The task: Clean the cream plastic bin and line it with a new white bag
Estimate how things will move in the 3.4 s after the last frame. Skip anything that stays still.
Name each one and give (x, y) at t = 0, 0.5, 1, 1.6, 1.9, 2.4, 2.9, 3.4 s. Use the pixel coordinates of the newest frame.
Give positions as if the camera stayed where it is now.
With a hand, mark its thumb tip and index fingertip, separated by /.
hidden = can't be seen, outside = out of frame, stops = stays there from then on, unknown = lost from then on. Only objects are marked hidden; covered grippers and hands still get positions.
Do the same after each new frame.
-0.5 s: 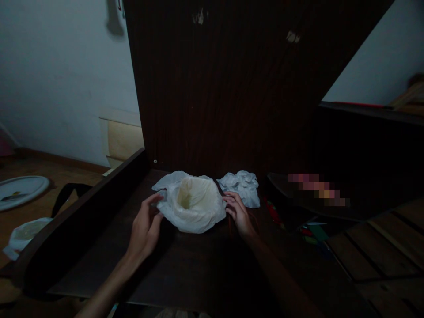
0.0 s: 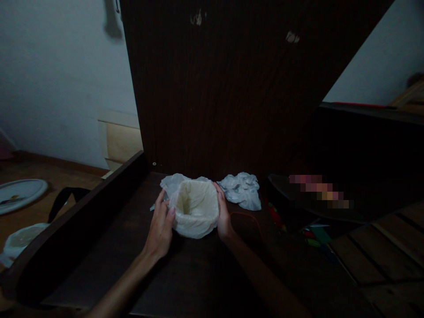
brown bin rim ring: (246, 230) (246, 230) (246, 230) (246, 230) (246, 230) (246, 230) (237, 200) (198, 199)
left hand: (173, 207)/(178, 203) (190, 223)/(179, 189) (191, 224)/(178, 183) (195, 225)/(194, 192) (196, 228)/(192, 191) (193, 228)/(191, 197) (193, 229)/(192, 197) (194, 229)/(189, 190)
right hand: (220, 192)/(213, 183) (216, 183)/(199, 182) (213, 179)/(194, 182) (215, 179)/(198, 181) (224, 184)/(214, 189) (247, 254)/(242, 247) (236, 225)/(231, 221) (199, 219)/(193, 221)

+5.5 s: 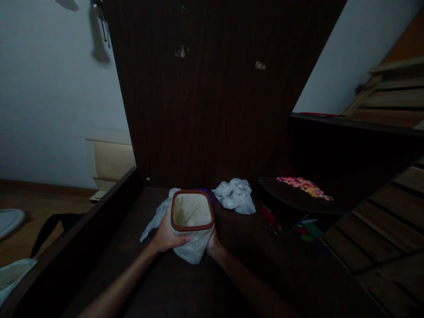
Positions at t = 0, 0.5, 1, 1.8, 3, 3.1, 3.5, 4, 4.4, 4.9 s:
cream plastic bin: (192, 218) (170, 195) (164, 189) stops
white plastic bag: (188, 231) (166, 206) (162, 198) (158, 198) stops
brown bin rim ring: (192, 210) (170, 186) (163, 180) (164, 176) stops
left hand: (190, 238)/(182, 202) (168, 207)/(163, 183) (163, 197)/(162, 181) unknown

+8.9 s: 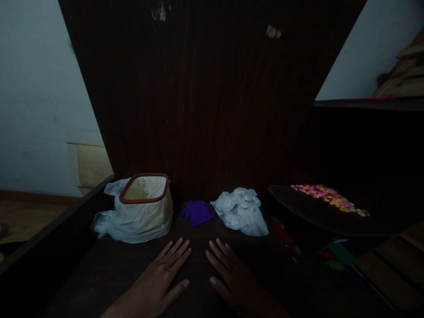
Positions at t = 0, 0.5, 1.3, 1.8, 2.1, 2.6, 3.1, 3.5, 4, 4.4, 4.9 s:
cream plastic bin: (146, 204) (146, 204) (146, 204) (146, 204) (151, 201) (180, 230) (187, 271) (189, 276) (187, 273) (185, 275) (186, 277)
white plastic bag: (136, 218) (136, 218) (136, 218) (136, 218) (139, 215) (166, 233) (184, 270) (188, 286) (187, 291) stops
brown bin rim ring: (144, 188) (144, 188) (144, 188) (144, 188) (152, 188) (179, 224) (186, 273) (189, 264) (186, 263) stops
left hand: (186, 283)/(195, 250) (186, 283)/(196, 249) (188, 284)/(195, 251) (189, 285)/(194, 251) (184, 275)/(194, 254) (166, 257)/(134, 231) outside/(171, 234) outside/(176, 235) outside/(178, 231) outside/(177, 231) unknown
right hand: (212, 280)/(203, 254) (213, 280)/(204, 253) (186, 226)/(184, 204) (151, 205)/(154, 197) (161, 206)/(162, 205) (202, 249)/(200, 254) (232, 310)/(211, 309) (217, 311)/(215, 277) outside/(192, 296) outside/(196, 316) (170, 311)/(195, 310)

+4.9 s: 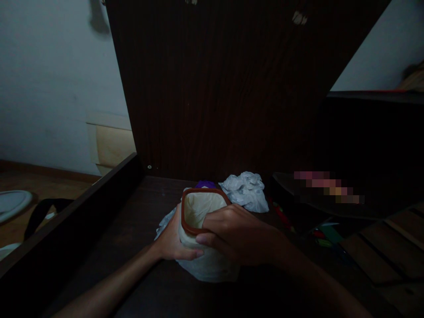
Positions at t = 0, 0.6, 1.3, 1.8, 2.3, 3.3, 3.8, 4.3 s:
white plastic bag: (201, 243) (202, 243) (206, 237) (204, 240) (195, 244) (213, 243) (230, 225) (232, 200)
brown bin rim ring: (206, 212) (207, 203) (257, 196) (263, 240) (259, 241) (257, 243) stops
right hand: (197, 238)/(213, 244) (203, 219)/(209, 228) (262, 213)/(254, 219) (267, 259)/(257, 257) (259, 265)/(249, 260) (236, 232)/(237, 214) (269, 232)/(266, 221) unknown

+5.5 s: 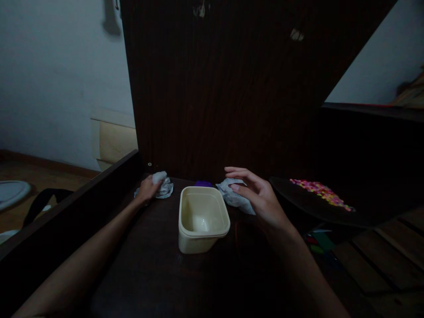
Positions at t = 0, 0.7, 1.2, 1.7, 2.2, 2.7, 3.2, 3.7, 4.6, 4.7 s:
cream plastic bin: (203, 219) (203, 219) (203, 219) (203, 219) (203, 219) (203, 219) (203, 219) (202, 218) (164, 187) (164, 187)
white plastic bag: (160, 185) (162, 192) (164, 184) (166, 184) (168, 179) (169, 180) (167, 182) (167, 182) hidden hidden
left hand: (162, 178)/(161, 181) (165, 188)/(161, 192) (171, 183)/(169, 180) (172, 180)/(170, 178) (168, 178)/(166, 175) (165, 177)/(166, 174) (168, 181)/(169, 176) (197, 245)/(188, 189) (171, 207)/(152, 177) (171, 207)/(152, 177)
right hand: (231, 186)/(227, 179) (244, 180)/(240, 177) (247, 178)/(244, 177) (244, 177)/(241, 177) (244, 179)/(241, 179) (244, 184)/(240, 185) (221, 239)/(219, 186) (222, 192)/(217, 190) (205, 199)/(203, 198) (203, 199)/(203, 197)

